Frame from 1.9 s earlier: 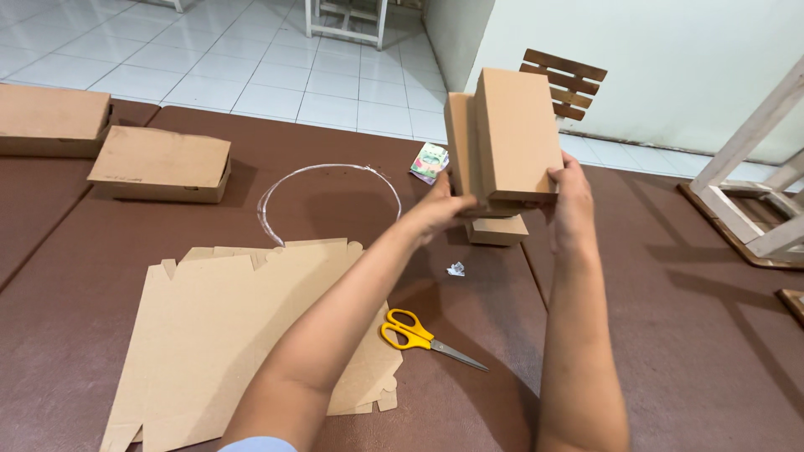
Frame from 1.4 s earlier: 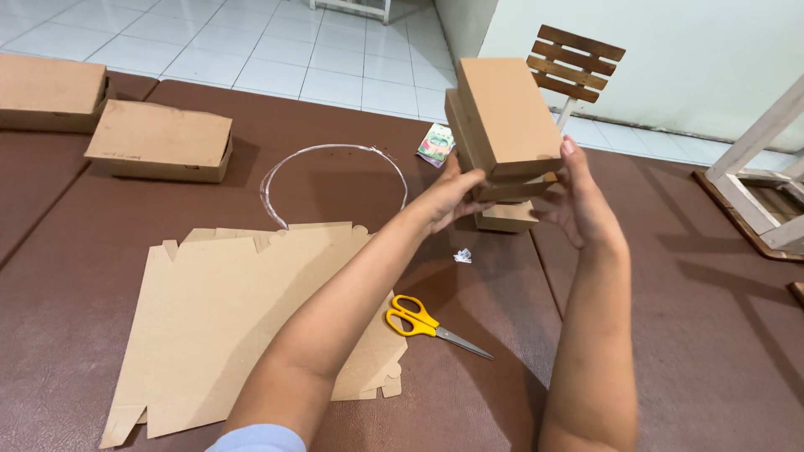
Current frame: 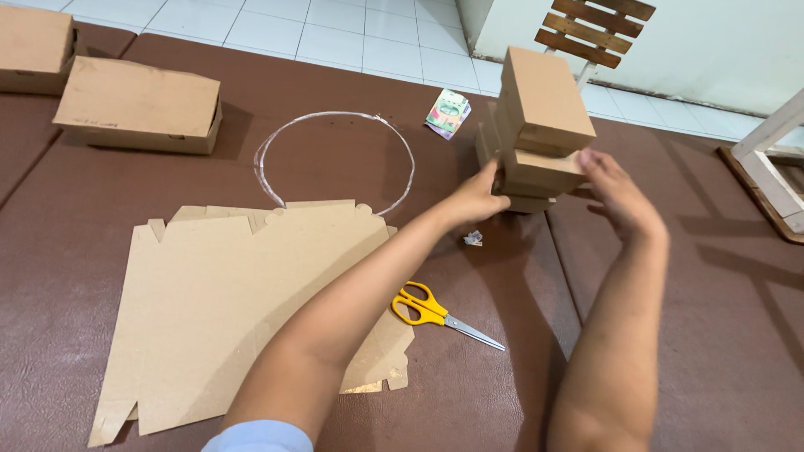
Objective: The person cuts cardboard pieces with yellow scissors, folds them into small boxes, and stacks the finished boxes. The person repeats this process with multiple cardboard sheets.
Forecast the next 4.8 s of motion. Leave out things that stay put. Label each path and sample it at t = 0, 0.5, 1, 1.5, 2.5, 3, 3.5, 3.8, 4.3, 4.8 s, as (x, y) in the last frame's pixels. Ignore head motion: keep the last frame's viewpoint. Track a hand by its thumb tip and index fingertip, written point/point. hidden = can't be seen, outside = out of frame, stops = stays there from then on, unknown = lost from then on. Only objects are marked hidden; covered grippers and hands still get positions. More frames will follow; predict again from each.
folded cardboard box: (545, 100) (545, 100) (544, 103) (614, 64) (549, 65) (554, 110) (556, 108) (555, 100) (559, 111) (559, 111)
folded cardboard box: (534, 159) (544, 161) (511, 144) (536, 132) (520, 148) (520, 148) (529, 151) (532, 149) (538, 157) (538, 157)
folded cardboard box: (518, 185) (533, 193) (500, 169) (518, 192) (518, 192) (502, 174) (516, 185) (518, 184) stops
left hand: (505, 202)/(499, 154) (516, 212)/(503, 153) (518, 221)/(516, 170) (509, 173)/(503, 145) (503, 136)/(487, 80) (499, 202)/(501, 159) (510, 221)/(508, 172) (513, 224)/(508, 171) (502, 60)/(500, 9) (290, 348)/(320, 261)
right hand: (583, 153)/(583, 154) (573, 186)/(589, 155) (516, 144)/(559, 115) (671, 120)/(657, 101) (594, 133)/(581, 103) (516, 149)/(589, 114) (534, 168)/(654, 120) (525, 177)/(618, 134) (592, 194)/(625, 139) (422, 341)/(413, 282)

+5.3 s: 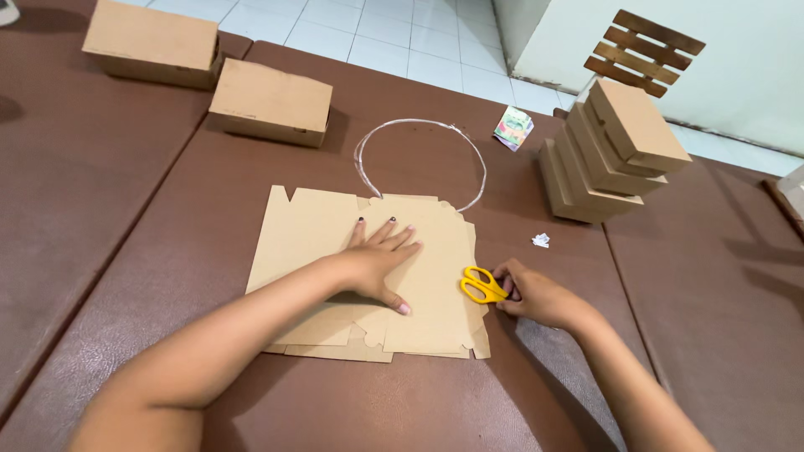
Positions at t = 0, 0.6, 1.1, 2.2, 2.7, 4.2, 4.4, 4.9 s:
yellow scissors: (501, 294) (530, 276) (528, 278) (455, 312) (496, 273) (484, 314) (474, 263) (467, 240)
die-cut cardboard sheet: (364, 272) (381, 262) (385, 259) (365, 258) (363, 262) (361, 251) stops
left hand: (401, 319)/(419, 242) (378, 318)/(403, 227) (387, 316)/(413, 231) (420, 263)/(427, 216) (436, 299)/(433, 243) (433, 290)/(430, 239) stops
right hand: (503, 306)/(499, 278) (514, 277)/(503, 258) (511, 281)/(498, 264) (443, 327)/(429, 274) (487, 277)/(496, 267) (475, 317)/(459, 290) (465, 268)/(453, 244) (465, 246)/(453, 220)

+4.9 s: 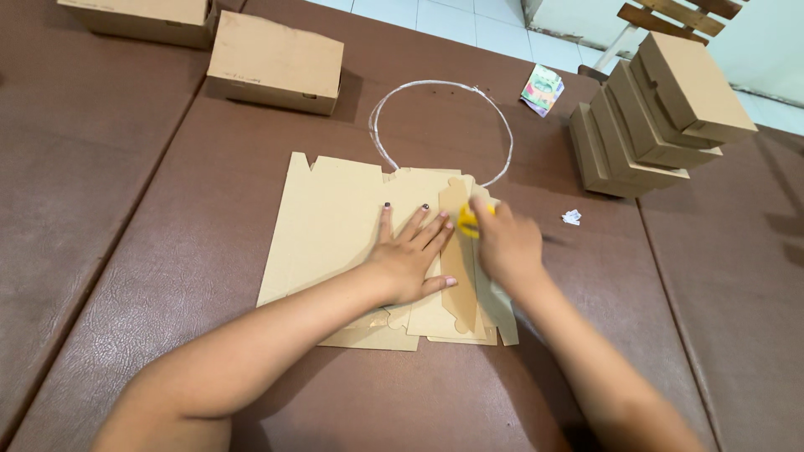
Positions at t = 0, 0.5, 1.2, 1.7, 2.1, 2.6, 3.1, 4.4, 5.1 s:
yellow scissors: (491, 226) (504, 284) (503, 290) (496, 234) (499, 201) (511, 312) (495, 187) (527, 244) (470, 250)
die-cut cardboard sheet: (373, 249) (375, 246) (375, 243) (377, 245) (377, 247) (378, 246) (376, 247) (388, 244) (401, 263)
left hand: (453, 282)/(448, 223) (454, 280)/(449, 223) (455, 281)/(451, 224) (456, 280)/(450, 224) (457, 280)/(451, 223) (457, 281)/(451, 224) (455, 280)/(450, 221) (474, 292)/(473, 214) (412, 201)/(400, 223)
right hand: (489, 232)/(476, 203) (497, 292)/(483, 265) (497, 295)/(481, 267) (489, 243)/(478, 216) (488, 206)/(481, 176) (504, 321)/(489, 291) (482, 193)/(476, 166) (491, 241)/(493, 251) (455, 279)/(465, 231)

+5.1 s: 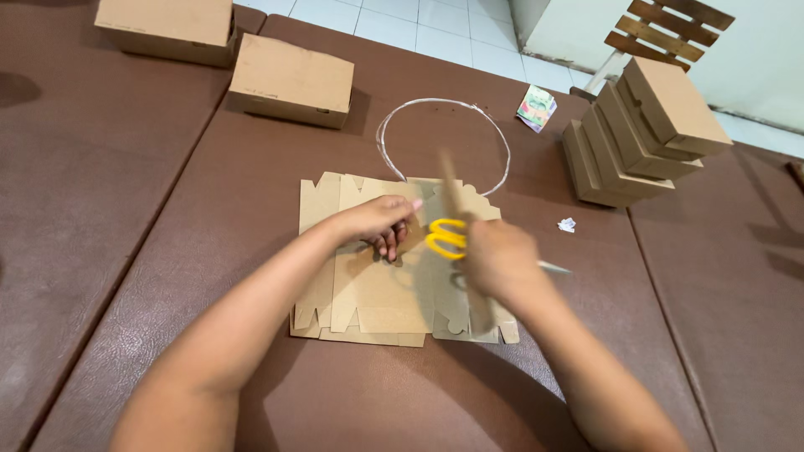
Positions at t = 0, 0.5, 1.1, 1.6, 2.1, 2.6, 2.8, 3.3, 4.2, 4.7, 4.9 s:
yellow scissors: (472, 246) (479, 275) (490, 250) (487, 224) (496, 285) (488, 228) (499, 298) (490, 220) (497, 286) (488, 209) (493, 276)
left hand: (418, 203)/(406, 224) (425, 225)/(414, 220) (433, 252)/(428, 211) (432, 283)/(426, 210) stops
right hand: (459, 273)/(468, 229) (445, 290)/(445, 229) (486, 257)/(473, 237) (480, 226)/(472, 204) (491, 292)/(479, 266) (484, 231)/(473, 207) (492, 301)/(481, 276) (482, 222)/(475, 199) (493, 293)/(481, 267) (482, 211)/(475, 188) (486, 280)/(479, 257)

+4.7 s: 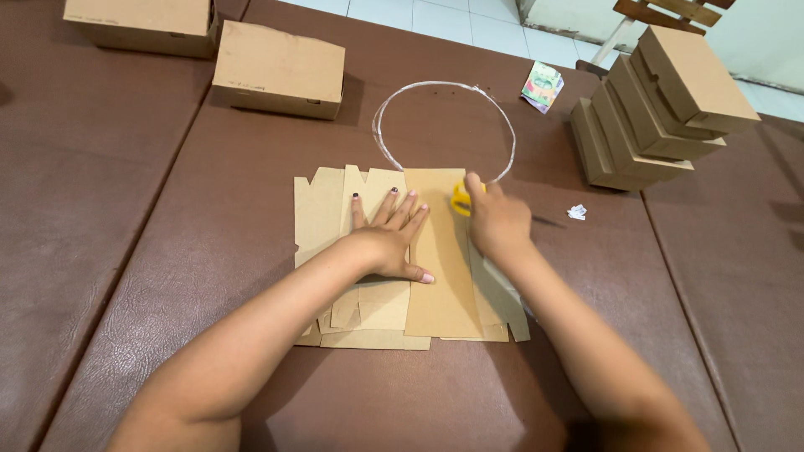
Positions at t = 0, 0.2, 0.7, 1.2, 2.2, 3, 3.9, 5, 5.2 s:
yellow scissors: (487, 206) (493, 279) (490, 231) (493, 256) (489, 235) (487, 191) (572, 268) (560, 275) (552, 273)
die-cut cardboard sheet: (407, 254) (406, 255) (408, 254) (408, 255) (407, 254) (409, 254) (408, 253) (433, 213) (429, 222)
left hand: (429, 287)/(424, 206) (428, 287)/(424, 208) (429, 288)/(425, 208) (429, 290)/(425, 208) (430, 287)/(425, 208) (430, 288)/(426, 207) (396, 221)/(431, 208) (360, 192)/(364, 173) (351, 205)/(362, 187)
right hand: (481, 208)/(473, 184) (485, 283)/(478, 259) (483, 238)/(473, 211) (490, 263)/(478, 236) (485, 238)/(476, 215) (478, 195)/(474, 173) (552, 266)/(566, 237) (529, 265)/(548, 258) (520, 270)/(529, 259)

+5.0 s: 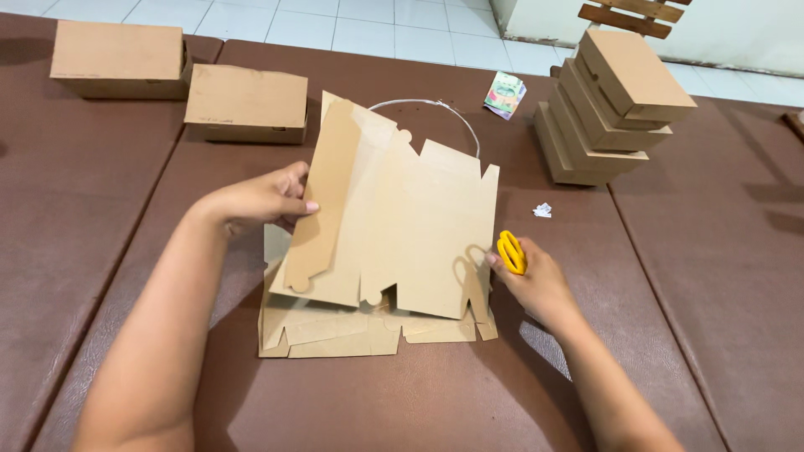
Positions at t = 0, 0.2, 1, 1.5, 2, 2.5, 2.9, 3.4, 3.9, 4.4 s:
yellow scissors: (519, 266) (511, 265) (493, 270) (459, 299) (489, 264) (463, 253) (458, 192) (477, 305) (461, 196) (467, 300)
die-cut cardboard sheet: (389, 220) (387, 228) (372, 252) (359, 246) stops
left hand: (316, 206)/(322, 189) (309, 219)/(321, 202) (425, 293)/(435, 242) (421, 293)/(432, 235) (429, 267)/(429, 230) (432, 288)/(420, 228) (431, 285)/(419, 227) (431, 308)/(421, 227) stops
right hand: (487, 260)/(508, 251) (479, 265)/(491, 255) (464, 268)/(480, 251) (441, 304)/(433, 250) (455, 280)/(471, 228) (457, 261)/(445, 238) (447, 198)/(441, 176) (468, 306)/(457, 284) (450, 203)/(446, 177) (459, 296)/(453, 279)

